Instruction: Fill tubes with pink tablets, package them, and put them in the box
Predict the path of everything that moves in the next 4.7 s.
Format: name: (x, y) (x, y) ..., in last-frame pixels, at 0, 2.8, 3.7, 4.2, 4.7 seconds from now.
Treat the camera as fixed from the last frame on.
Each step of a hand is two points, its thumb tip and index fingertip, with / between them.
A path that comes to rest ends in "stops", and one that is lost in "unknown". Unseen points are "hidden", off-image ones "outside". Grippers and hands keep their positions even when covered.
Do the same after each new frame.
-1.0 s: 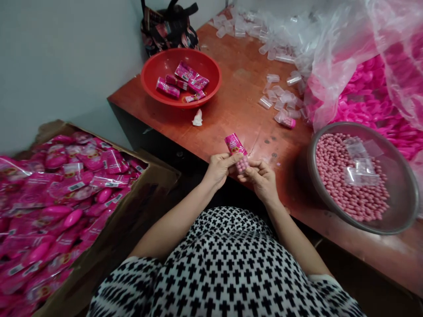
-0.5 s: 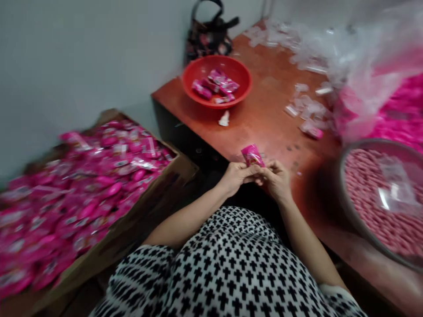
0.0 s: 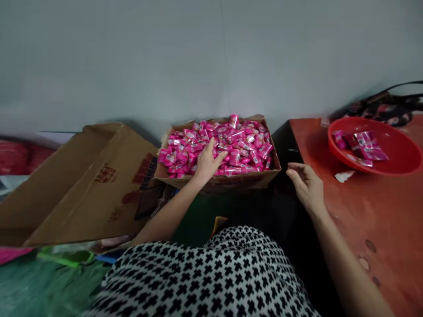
left hand: (228, 151)/(218, 137) (211, 188)/(228, 181) (235, 183)/(237, 169) (158, 146)/(155, 148) (166, 151)/(160, 146)
right hand: (288, 171)/(289, 165) (299, 184)/(308, 169) (311, 183)/(312, 174) unknown

